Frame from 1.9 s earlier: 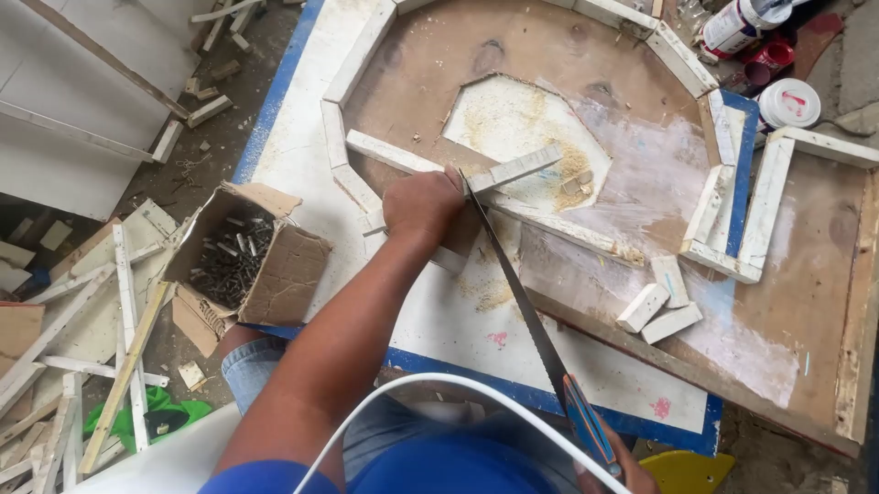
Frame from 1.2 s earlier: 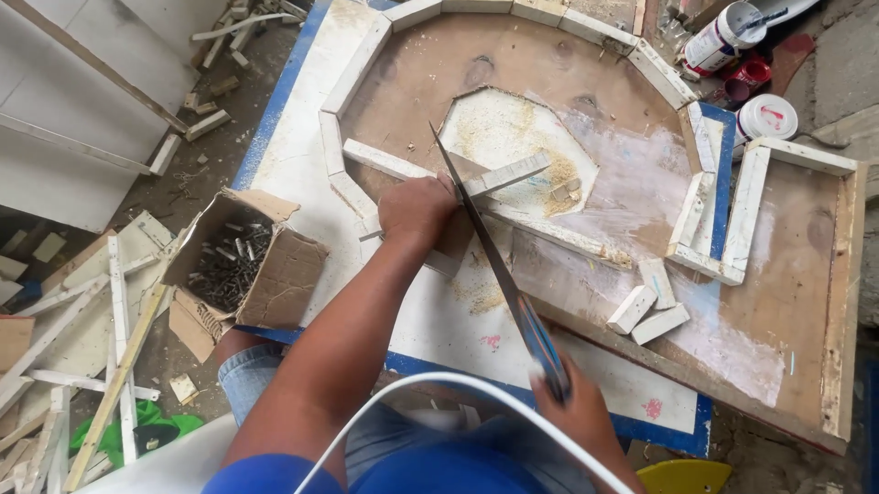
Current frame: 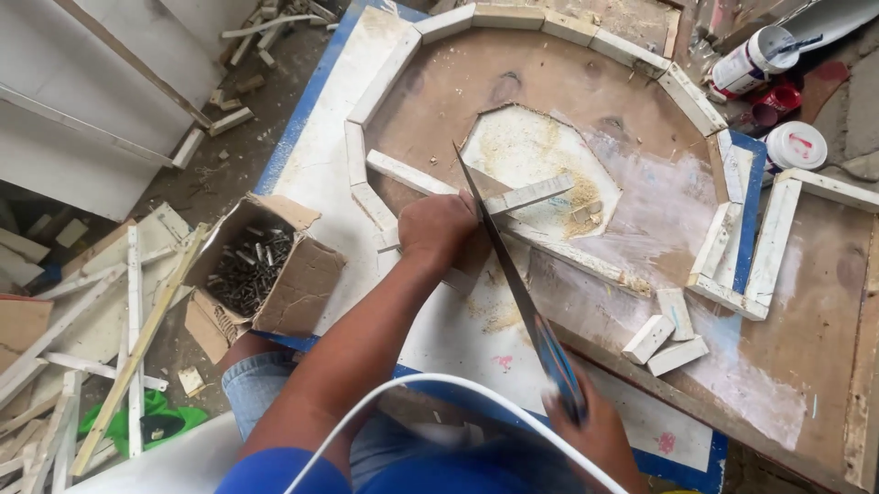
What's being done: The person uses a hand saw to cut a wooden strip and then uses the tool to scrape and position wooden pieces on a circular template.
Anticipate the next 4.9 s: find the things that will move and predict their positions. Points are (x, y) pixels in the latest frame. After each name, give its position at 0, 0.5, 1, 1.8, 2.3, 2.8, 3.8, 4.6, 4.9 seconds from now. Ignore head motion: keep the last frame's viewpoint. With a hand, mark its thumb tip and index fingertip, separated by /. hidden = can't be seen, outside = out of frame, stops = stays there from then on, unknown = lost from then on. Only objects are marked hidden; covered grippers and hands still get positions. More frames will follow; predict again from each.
hand saw with blue handle: (519, 295) (520, 296) (488, 209) (519, 286) (526, 311) (492, 224) (484, 201) (489, 224) (512, 283)
right hand: (545, 393)/(560, 357) (543, 392)/(553, 352) (508, 297)/(514, 276) (542, 377)/(550, 344) (549, 413)/(558, 387) (512, 315)/(525, 285) (506, 290)/(505, 253) (508, 313)/(515, 285) (535, 383)/(550, 335)

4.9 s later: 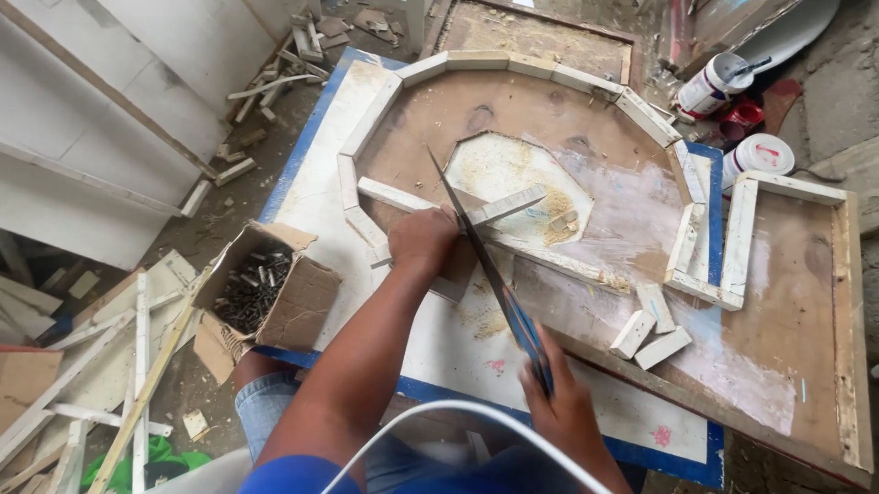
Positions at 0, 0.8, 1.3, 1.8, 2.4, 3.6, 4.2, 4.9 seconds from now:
hand saw with blue handle: (494, 281) (477, 245) (508, 304) (514, 321) (465, 212) (525, 343) (468, 225) (482, 252)
right hand: (524, 373)/(535, 327) (506, 330)/(515, 284) (542, 391)/(551, 348) (552, 415)/(563, 375) (494, 278)/(490, 237) (558, 439)/(569, 390) (499, 296)/(499, 254) (512, 330)/(512, 289)

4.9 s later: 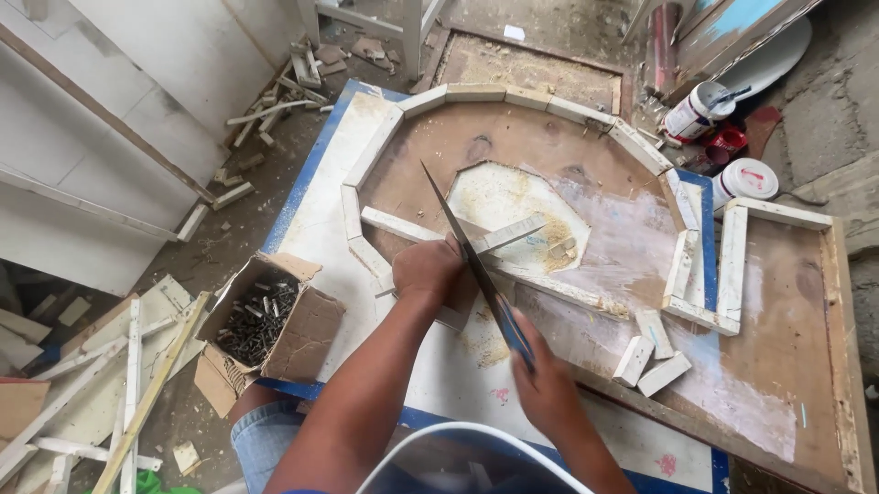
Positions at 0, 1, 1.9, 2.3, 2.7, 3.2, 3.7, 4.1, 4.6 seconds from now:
hand saw with blue handle: (482, 277) (466, 245) (474, 259) (549, 403) (466, 246) (474, 246) (481, 240) (505, 299) (490, 262)
left hand: (449, 233)/(450, 264) (446, 232)/(444, 259) (445, 235)/(439, 261) (441, 239)/(442, 264) (446, 233)/(439, 260) (451, 235)/(439, 246) (452, 222)/(439, 237) (442, 227)/(442, 247) (446, 230)/(445, 249)
right hand: (513, 355)/(512, 313) (492, 310)/(494, 269) (504, 325)/(500, 278) (589, 466)/(580, 444) (497, 310)/(493, 266) (505, 318)/(502, 278) (509, 302)/(511, 260) (543, 384)/(541, 331) (522, 327)/(518, 283)

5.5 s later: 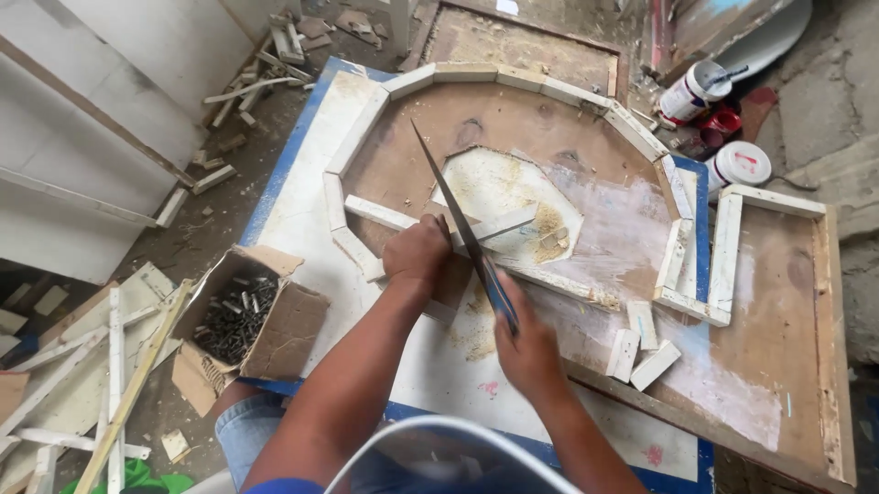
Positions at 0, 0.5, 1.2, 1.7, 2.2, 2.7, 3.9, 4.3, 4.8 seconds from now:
hand saw with blue handle: (470, 242) (527, 363) (494, 282) (478, 254) (477, 251) (500, 325) (468, 237) (483, 291) (484, 286)
left hand: (438, 216)/(430, 239) (432, 222)/(432, 240) (428, 231)/(434, 240) (440, 225)/(437, 241) (449, 221)/(445, 223) (427, 219)/(421, 219) (454, 223)/(442, 226) (435, 233)/(437, 233) (442, 231)/(442, 242)
right hand: (501, 317)/(502, 270) (569, 471)/(571, 417) (531, 366)/(531, 317) (506, 330)/(508, 288) (502, 323)/(507, 276) (534, 427)/(534, 371) (487, 324)/(494, 282) (504, 385)/(508, 331) (504, 372)/(516, 324)

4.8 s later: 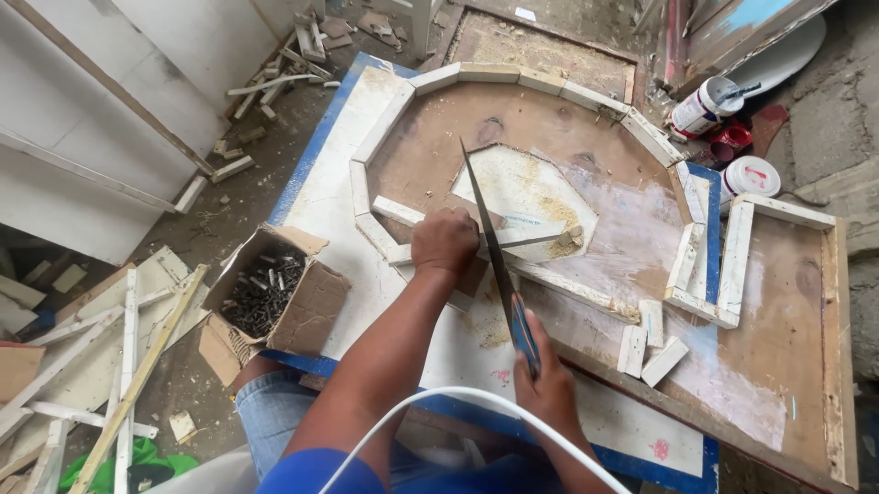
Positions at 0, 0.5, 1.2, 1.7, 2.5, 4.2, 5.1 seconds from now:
hand saw with blue handle: (501, 274) (490, 262) (495, 266) (534, 358) (533, 348) (547, 364) (528, 340)
left hand: (460, 222)/(459, 234) (458, 225)/(442, 228) (451, 216)/(449, 241) (449, 218)/(445, 250) stops
right hand: (517, 358)/(531, 312) (509, 356)/(521, 316) (517, 345)/(522, 297) (574, 471)/(581, 408) (565, 438)/(579, 389) (573, 448)/(583, 395) (554, 408)/(563, 362)

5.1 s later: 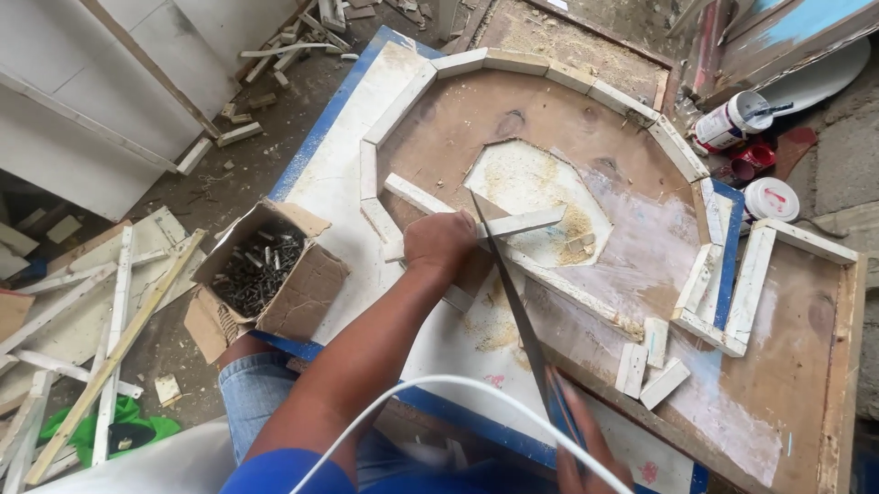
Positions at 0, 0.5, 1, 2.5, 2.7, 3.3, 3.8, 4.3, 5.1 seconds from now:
hand saw with blue handle: (530, 346) (518, 321) (496, 253) (587, 322) (625, 331) (616, 262) (536, 392) (500, 393) (488, 389)
white wooden strip: (481, 232) (476, 233) (479, 237) (426, 265) (426, 281) (410, 288) (387, 228) (431, 248) (449, 263)
left hand: (461, 211)/(456, 245) (454, 226)/(461, 237) (458, 218)/(459, 241) (423, 234)/(433, 267) (427, 220)/(436, 274) (446, 302)/(439, 276) (425, 238)/(402, 225) (436, 268)/(434, 251) (459, 275)/(448, 263)
right hand: (550, 419)/(565, 372) (549, 418)/(560, 369) (520, 332)/(526, 285) (586, 424)/(613, 385) (611, 415)/(644, 378) (610, 344)/(630, 309) outside/(607, 457) (554, 475)/(548, 452) (508, 271)/(543, 217)

